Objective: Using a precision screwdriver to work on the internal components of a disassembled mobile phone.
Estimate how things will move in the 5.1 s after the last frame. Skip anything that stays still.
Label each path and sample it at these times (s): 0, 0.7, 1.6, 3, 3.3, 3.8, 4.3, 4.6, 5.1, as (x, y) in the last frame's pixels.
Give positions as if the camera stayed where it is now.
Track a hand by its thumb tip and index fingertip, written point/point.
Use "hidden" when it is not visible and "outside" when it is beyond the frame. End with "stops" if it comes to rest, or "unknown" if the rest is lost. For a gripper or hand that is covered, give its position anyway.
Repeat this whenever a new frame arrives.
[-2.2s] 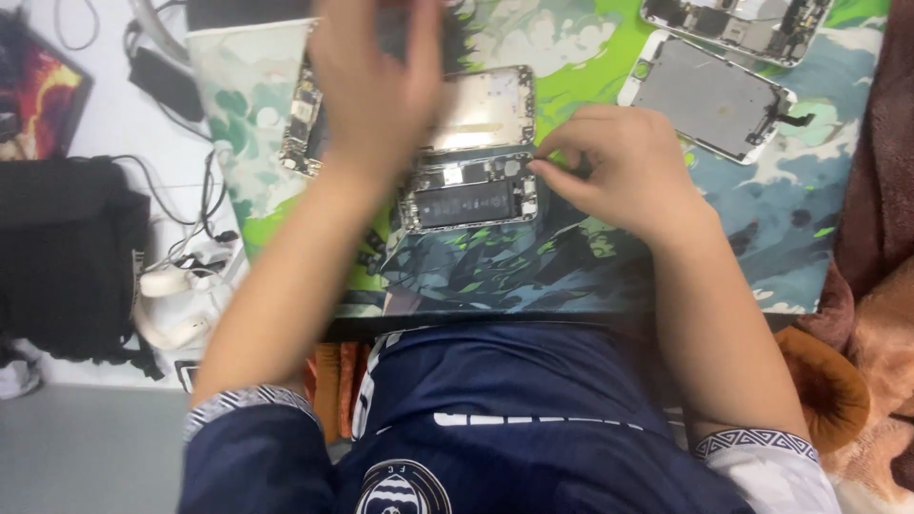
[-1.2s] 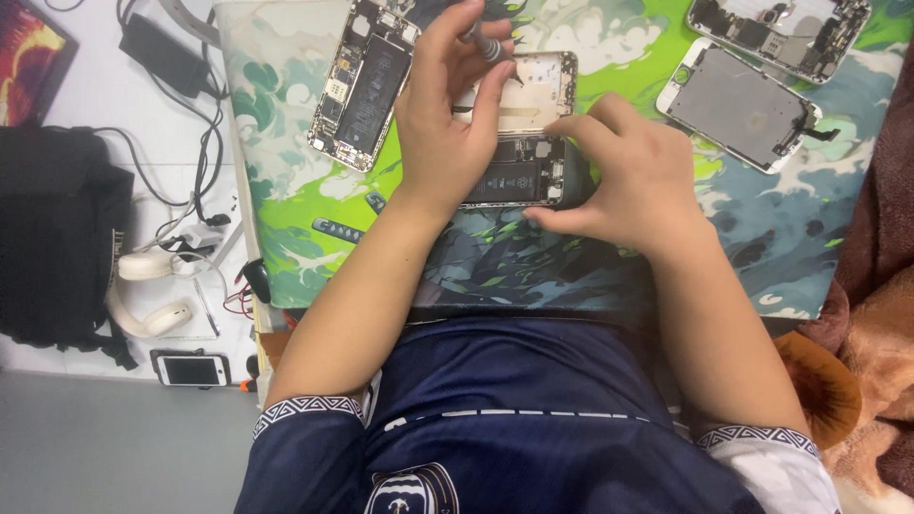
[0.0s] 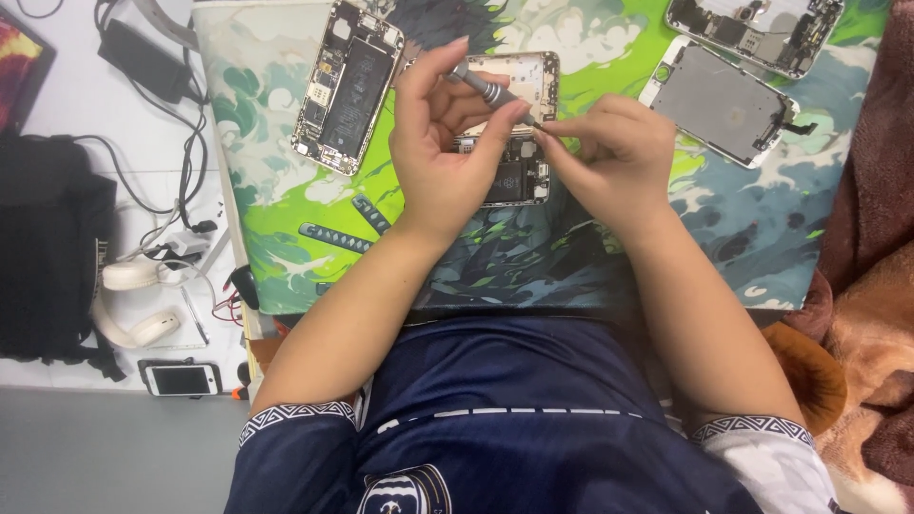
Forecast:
grey precision screwdriver: (493, 93) (490, 98) (533, 132) hidden (487, 87) (494, 94) stops
left hand: (521, 110)/(464, 52) (518, 117)/(465, 59) (553, 150)/(541, 104) (567, 152)/(596, 120) (498, 101)/(467, 42) (519, 115)/(467, 51) (522, 120)/(461, 52) (525, 122)/(468, 53) (522, 121)/(460, 54)
right hand: (538, 127)/(546, 132) (546, 136)/(554, 130) (560, 137)/(572, 144) (571, 143)/(590, 145) (553, 136)/(571, 146) (548, 135)/(549, 133) stops

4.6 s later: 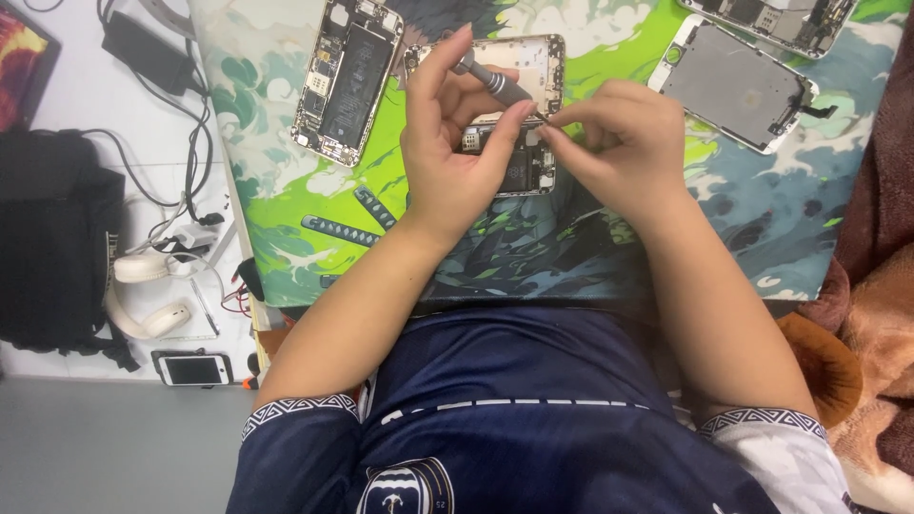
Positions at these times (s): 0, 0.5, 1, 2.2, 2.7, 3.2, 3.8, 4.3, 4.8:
grey precision screwdriver: (498, 84) (495, 85) (521, 170) (529, 174) (525, 174) (502, 163) (501, 165) (510, 170) (525, 174)
left hand: (528, 109)/(466, 38) (524, 108)/(458, 39) (529, 184)/(523, 154) (537, 191)/(538, 157) (535, 191)/(531, 156) (523, 175)/(498, 130) (522, 176)/(497, 133) (524, 184)/(505, 148) (533, 190)/(532, 154)
right hand: (542, 120)/(553, 129) (545, 120)/(551, 126) (549, 138)/(563, 131) (550, 138)/(572, 143) (550, 138)/(570, 142) (538, 178)/(538, 173) (537, 179)/(536, 171) (558, 141)/(568, 139) (557, 142)/(572, 137)

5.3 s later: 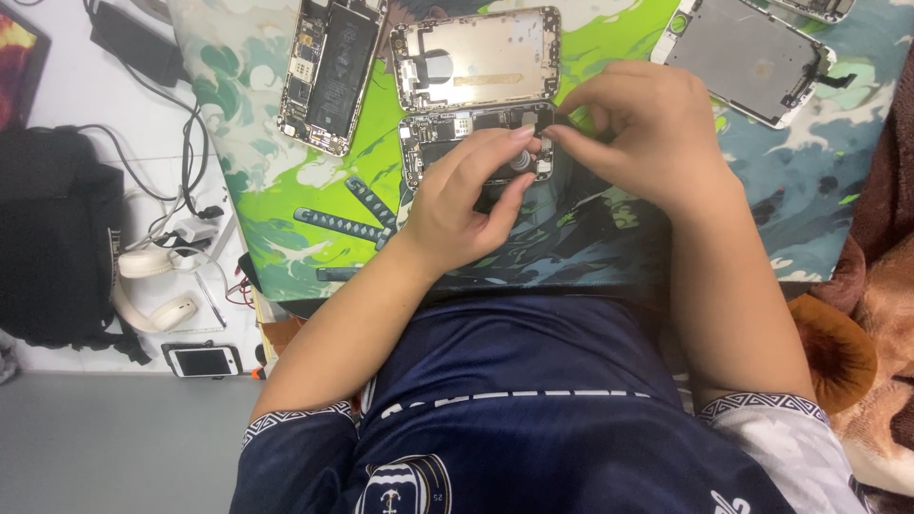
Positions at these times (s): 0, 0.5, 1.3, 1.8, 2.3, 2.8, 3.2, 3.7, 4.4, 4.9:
grey precision screwdriver: (520, 160) (533, 171) (543, 180) (550, 186) (540, 162) (525, 158) (433, 104) (443, 100) hidden hidden
left hand: (529, 175)/(525, 138) (526, 183)/(555, 174) (568, 200)/(566, 211) (564, 192)/(576, 193) (527, 184)/(563, 166) (530, 180)/(541, 153) (452, 116)/(410, 73) (456, 111)/(431, 73) (456, 135)/(488, 109) (456, 148)/(468, 82)

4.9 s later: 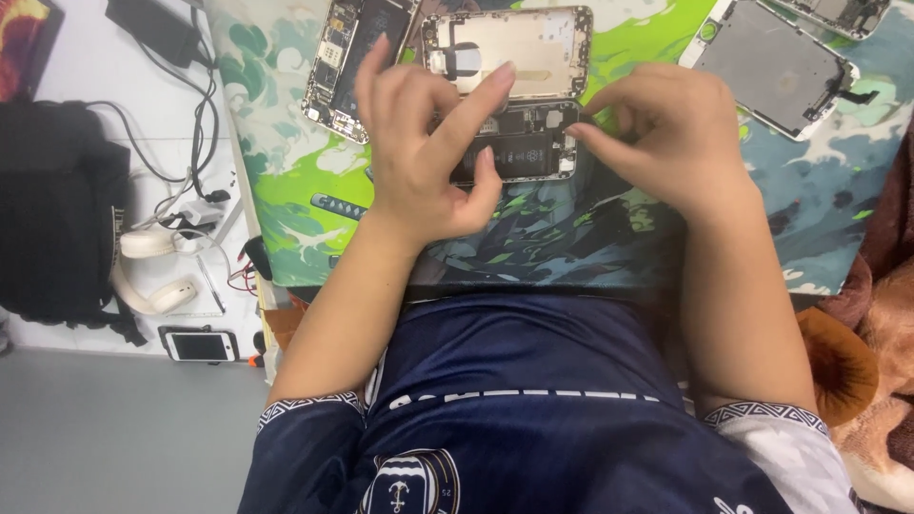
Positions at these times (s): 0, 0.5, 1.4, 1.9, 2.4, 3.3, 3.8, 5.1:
grey precision screwdriver: hidden (490, 111) hidden hidden (509, 104) (531, 117) hidden (474, 99)
left hand: (483, 141)/(504, 74) (509, 130)/(472, 77) (515, 117)/(530, 83) (501, 157)/(549, 114) (523, 118)/(505, 84) (541, 130)/(536, 98) (526, 163)/(585, 134) (497, 114)/(450, 70)
right hand: (574, 125)/(593, 118) (539, 134)/(552, 119) (586, 115)/(592, 122) (582, 113)/(596, 120) (565, 117)/(570, 122) (574, 115)/(588, 122) (627, 88)/(642, 121) (581, 110)/(589, 113)

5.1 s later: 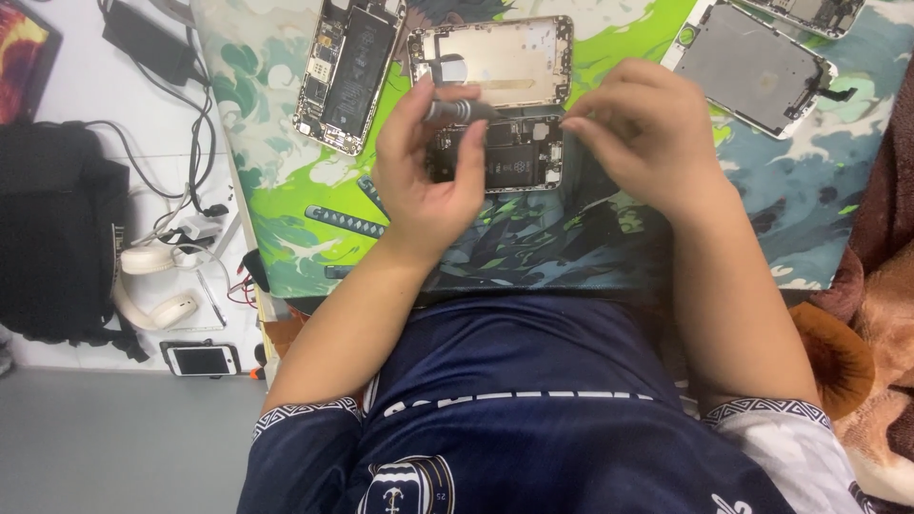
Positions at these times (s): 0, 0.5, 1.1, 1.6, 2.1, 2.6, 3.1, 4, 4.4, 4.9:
grey precision screwdriver: (457, 110) (470, 106) (474, 93) (527, 134) (541, 125) (551, 130) hidden hidden hidden (512, 105)
left hand: (481, 123)/(432, 83) (478, 117)/(468, 81) (480, 105)/(470, 72) (538, 149)/(530, 117) (547, 142)/(542, 105) (549, 145)/(554, 119) (547, 146)/(554, 123) (531, 187)/(586, 148) (560, 151)/(578, 121) (522, 123)/(485, 71)
right hand: (566, 116)/(573, 119) (555, 127)/(576, 128) (574, 106)/(588, 126) (584, 92)/(596, 115) (561, 118)/(586, 125) (562, 116)/(585, 125) (561, 118)/(584, 123) (577, 116)/(596, 122) (587, 116)/(596, 126) (551, 135)/(561, 128)

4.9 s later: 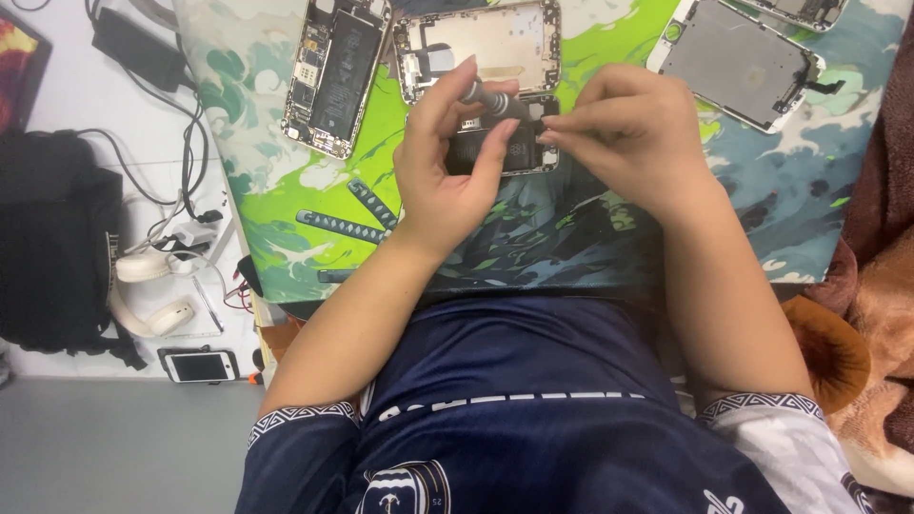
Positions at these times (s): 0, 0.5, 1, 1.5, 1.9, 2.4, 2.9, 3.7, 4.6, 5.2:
grey precision screwdriver: (498, 104) (529, 166) hidden hidden hidden (534, 149) (552, 176) (557, 183) (536, 157) (539, 158)
left hand: (510, 122)/(470, 70) (534, 177)/(535, 157) (541, 170)/(558, 150) (516, 205)/(569, 182) (545, 172)/(567, 144) (542, 169)/(542, 123) (522, 205)/(579, 184) (521, 209)/(578, 193) (536, 173)/(544, 139) (535, 171)/(549, 139)
right hand: (541, 133)/(550, 126) (554, 115)/(563, 116) (551, 120)/(575, 127) (551, 119)/(576, 124) (559, 118)/(570, 123) (551, 121)/(573, 124) (551, 122)/(576, 127) (553, 119)/(575, 123) (558, 120)/(574, 128) (561, 121)/(580, 128)

